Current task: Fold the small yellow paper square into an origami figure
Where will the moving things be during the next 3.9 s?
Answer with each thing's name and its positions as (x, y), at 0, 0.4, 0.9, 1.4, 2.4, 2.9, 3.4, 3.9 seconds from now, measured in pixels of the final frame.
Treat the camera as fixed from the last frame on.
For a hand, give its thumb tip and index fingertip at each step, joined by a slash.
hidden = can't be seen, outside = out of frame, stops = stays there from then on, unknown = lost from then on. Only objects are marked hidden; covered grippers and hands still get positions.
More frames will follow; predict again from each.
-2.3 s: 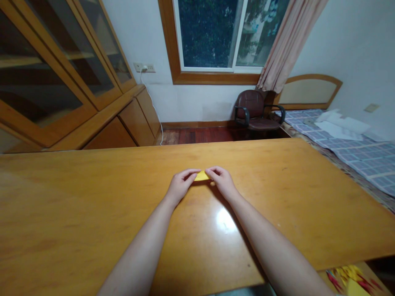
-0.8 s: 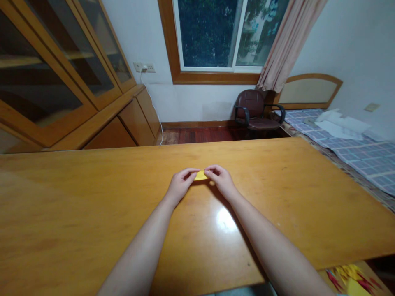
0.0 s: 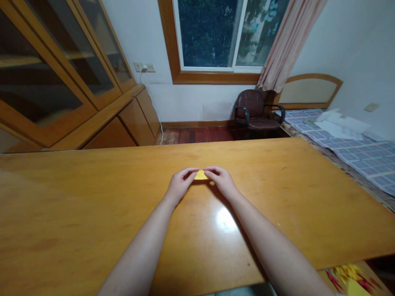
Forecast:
left hand: (196, 174)/(199, 172) (200, 180)/(203, 178) (198, 179)/(202, 179) (199, 178)/(198, 177) (198, 178)/(194, 173) (200, 179)/(198, 176) (197, 176)/(196, 180) (194, 172)/(192, 164)
right hand: (206, 173)/(204, 171) (207, 173)/(205, 169) (206, 174)/(205, 171) (202, 178)/(201, 177) (210, 171)/(210, 173) (204, 176)/(205, 179) (205, 176)/(206, 179) (209, 172)/(209, 175)

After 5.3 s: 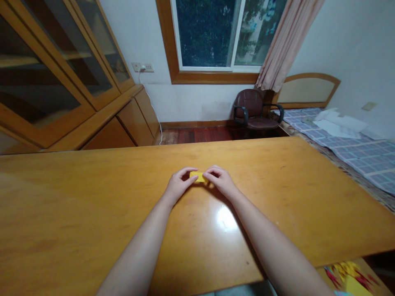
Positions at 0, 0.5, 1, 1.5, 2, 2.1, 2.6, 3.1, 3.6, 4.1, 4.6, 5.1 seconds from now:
left hand: (197, 177)/(197, 172) (197, 177)/(197, 173) (197, 177)/(198, 173) (196, 177)/(198, 174) (193, 174)/(195, 171) (192, 172)/(194, 169) (193, 172)/(196, 172) (197, 177)/(197, 178) (198, 179)/(197, 182) (195, 176)/(194, 178) (197, 177)/(196, 180) (186, 167)/(186, 167)
right hand: (205, 174)/(205, 177) (204, 176)/(204, 172) (204, 175)/(204, 171) (206, 173)/(205, 170) (206, 173)/(203, 169) (202, 178)/(202, 166) (202, 176)/(201, 177) (202, 177)/(203, 178) (202, 178)/(202, 180) (208, 171)/(207, 173) (203, 176)/(204, 181) (209, 170)/(210, 175)

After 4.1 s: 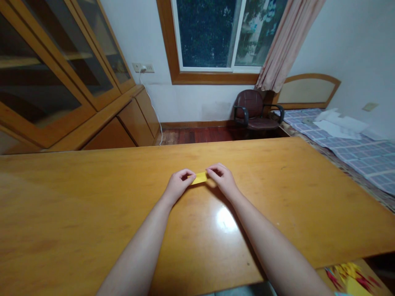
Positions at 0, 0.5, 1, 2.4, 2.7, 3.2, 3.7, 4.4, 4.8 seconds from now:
left hand: (196, 177)/(195, 178) (197, 177)/(196, 181) (186, 168)/(187, 168) (192, 173)/(192, 176) (189, 169)/(188, 167) (201, 179)/(200, 169) stops
right hand: (209, 172)/(208, 174) (203, 177)/(204, 181) (210, 171)/(210, 175) (208, 172)/(209, 177) (210, 170)/(211, 176) (207, 172)/(208, 177) (203, 175)/(204, 175) stops

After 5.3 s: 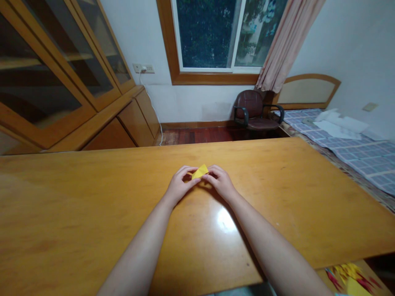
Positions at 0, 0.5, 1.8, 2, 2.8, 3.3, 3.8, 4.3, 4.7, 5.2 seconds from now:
left hand: (200, 179)/(199, 172) (199, 178)/(198, 171) (199, 178)/(199, 172) (194, 174)/(197, 171) (194, 174)/(192, 176) (192, 172)/(189, 162) (188, 180)/(196, 173) (196, 178)/(196, 176) (196, 178)/(193, 177) (197, 177)/(193, 169)
right hand: (203, 176)/(203, 177) (203, 176)/(203, 176) (204, 175)/(204, 180) (204, 176)/(204, 180) (206, 174)/(208, 179) (208, 175)/(201, 177) (211, 176)/(203, 174) (208, 177)/(202, 175) (204, 175)/(203, 178) (203, 176)/(208, 175)

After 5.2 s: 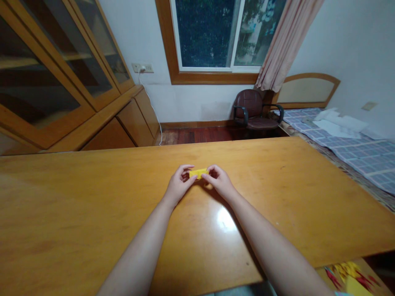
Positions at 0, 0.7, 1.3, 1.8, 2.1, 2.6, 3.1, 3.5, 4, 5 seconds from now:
left hand: (196, 177)/(193, 169) (198, 178)/(198, 173) (197, 178)/(197, 172) (200, 179)/(198, 174) (199, 179)/(198, 175) (199, 180)/(200, 175) (199, 179)/(199, 176) (198, 178)/(197, 175) (199, 179)/(198, 171) (197, 178)/(195, 169)

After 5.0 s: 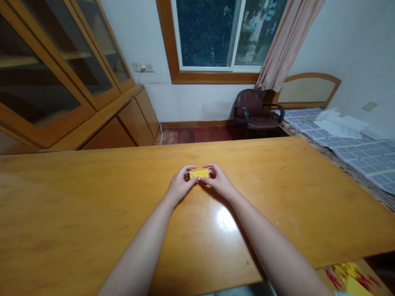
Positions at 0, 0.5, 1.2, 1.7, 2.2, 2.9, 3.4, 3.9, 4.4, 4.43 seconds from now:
right hand: (202, 179)/(204, 169) (207, 172)/(211, 163) (202, 178)/(204, 168) (203, 176)/(204, 167) (203, 177)/(203, 168) (202, 178)/(203, 167) (204, 176)/(207, 167) (206, 174)/(210, 166) (204, 175)/(205, 168) (205, 175)/(205, 169)

